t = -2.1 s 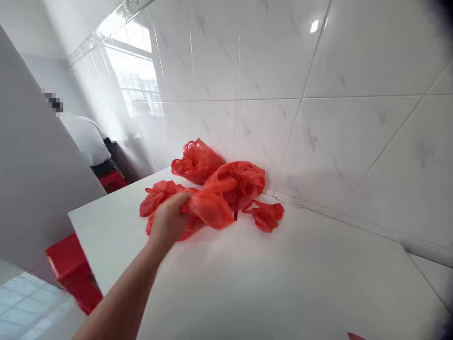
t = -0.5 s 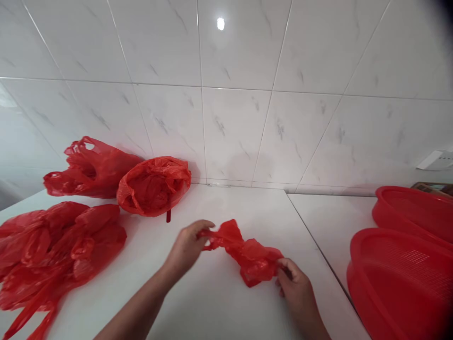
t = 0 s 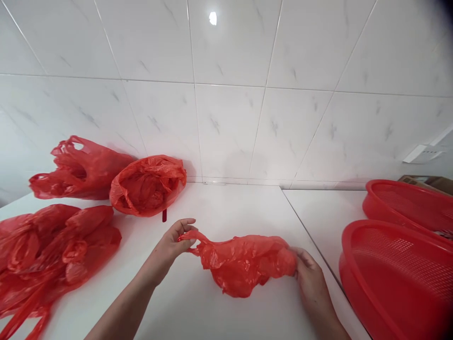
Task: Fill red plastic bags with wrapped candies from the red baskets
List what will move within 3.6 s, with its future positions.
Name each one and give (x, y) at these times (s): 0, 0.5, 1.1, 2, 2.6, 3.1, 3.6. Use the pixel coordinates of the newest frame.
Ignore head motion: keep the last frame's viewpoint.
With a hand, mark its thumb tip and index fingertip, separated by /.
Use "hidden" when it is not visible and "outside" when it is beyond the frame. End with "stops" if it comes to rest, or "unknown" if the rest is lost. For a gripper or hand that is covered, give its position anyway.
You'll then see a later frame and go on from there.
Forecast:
red plastic bag: (246, 263) (251, 281) (263, 282) (258, 255) (273, 276) (264, 269) (261, 282)
left hand: (196, 236)/(197, 222) (218, 273)/(221, 249) (247, 288)/(251, 283) (220, 244)/(213, 221) (223, 256)/(232, 261) (215, 240)/(217, 239) (233, 275)/(248, 266)
right hand: (290, 251)/(286, 247) (295, 251)/(287, 241) (300, 251)/(292, 236) (285, 255)/(281, 249) (299, 263)/(301, 246) (288, 276)/(280, 259) (280, 300)/(269, 272)

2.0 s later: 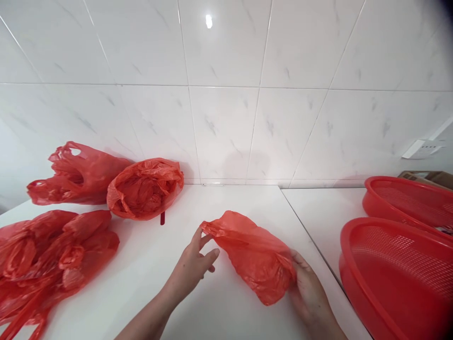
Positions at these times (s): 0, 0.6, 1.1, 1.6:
red plastic bag: (255, 257) (269, 277) (261, 270) (259, 284)
left hand: (216, 246)/(210, 224) (220, 259)/(229, 263) (211, 242)/(213, 242) (230, 278)/(246, 269)
right hand: (282, 256)/(279, 250) (296, 264)/(299, 247) (287, 278)/(279, 261) (279, 303)/(268, 274)

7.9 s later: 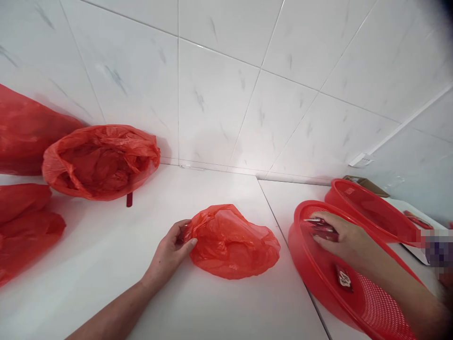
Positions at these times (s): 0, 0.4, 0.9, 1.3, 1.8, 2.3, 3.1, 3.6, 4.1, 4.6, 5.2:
handful of wrapped candies: (323, 230) (230, 238) (225, 245) stops
red and gold wrapped candy: (324, 239) (324, 239) (324, 239) (324, 239) hidden hidden (220, 232) stops
dark red wrapped candy with white label: (344, 279) (344, 279) (344, 279) (344, 279) (344, 279) (344, 279) (344, 279) (344, 279) hidden hidden (236, 246)
right hand: (318, 235)/(310, 220) (253, 241)/(238, 218) (346, 269)/(352, 266) unknown

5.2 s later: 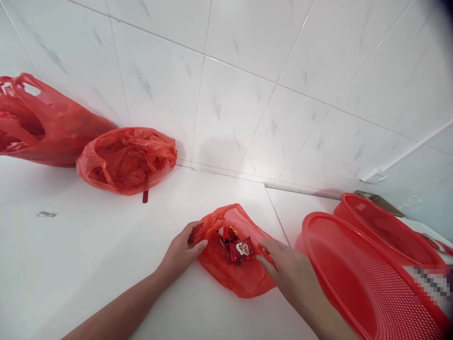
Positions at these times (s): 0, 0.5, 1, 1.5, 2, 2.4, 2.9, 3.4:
red plastic bag: (236, 250) (245, 250) (261, 247) hidden (248, 297) (240, 283) (244, 280) (237, 265)
left hand: (205, 239)/(204, 224) (209, 245)/(213, 226) (203, 192)/(203, 197) (256, 231)/(258, 226) (226, 232)/(241, 235) (227, 232)/(229, 239) (224, 242)/(229, 248) (190, 273)/(197, 261)
right hand: (262, 253)/(262, 247) (279, 262)/(272, 262) (326, 218)/(327, 222) (247, 239)/(249, 217) (257, 224)/(238, 228) (244, 234)/(238, 219) (252, 226)/(241, 225) (270, 230)/(267, 222)

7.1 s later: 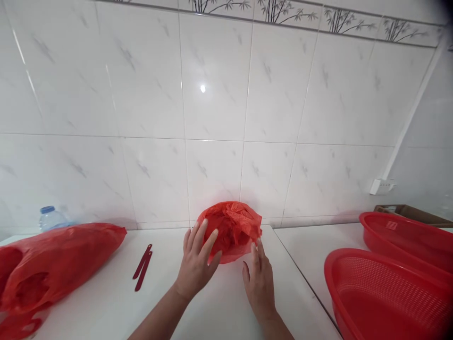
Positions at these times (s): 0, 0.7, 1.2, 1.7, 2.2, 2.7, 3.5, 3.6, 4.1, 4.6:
open red bag stuffed with plastic bags: (229, 230) (237, 236) (229, 231) (224, 228) (226, 233) stops
empty red plastic bag: hidden (246, 231) (234, 248) (240, 305) outside (189, 320) (172, 303) (166, 304) stops
empty red plastic bag: hidden hidden hidden (247, 271) (246, 288) (246, 288) (246, 288) (246, 288) (250, 311) (259, 304)
left hand: (215, 248)/(218, 229) (227, 242)/(238, 214) (224, 230)/(233, 209) (226, 230)/(232, 209) (236, 313)/(240, 270) (172, 329)/(176, 291) (182, 320)/(183, 293) (190, 327)/(194, 304) outside outside
right hand: (247, 261)/(253, 244) (246, 248)/(250, 234) (240, 296)/(233, 304) (292, 330)/outside outside outside outside outside outside (287, 328)/(285, 304)

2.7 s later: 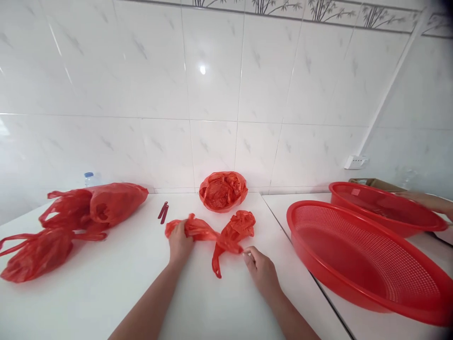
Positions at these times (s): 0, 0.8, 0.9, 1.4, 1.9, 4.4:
empty red plastic bag: (198, 230) (187, 223) stops
empty red plastic bag: (237, 228) (237, 228) (237, 228) (238, 238) (245, 236) (254, 269)
left hand: (188, 235)/(189, 219) (194, 229)/(194, 217) (199, 231)/(201, 221) (224, 261)/(235, 240) (216, 240)/(216, 245) (215, 238)/(234, 229)
right hand: (245, 255)/(244, 258) (246, 264)/(243, 264) (247, 265)/(243, 266) (243, 252)/(238, 244) (258, 237)/(259, 228) (259, 263)/(252, 246)

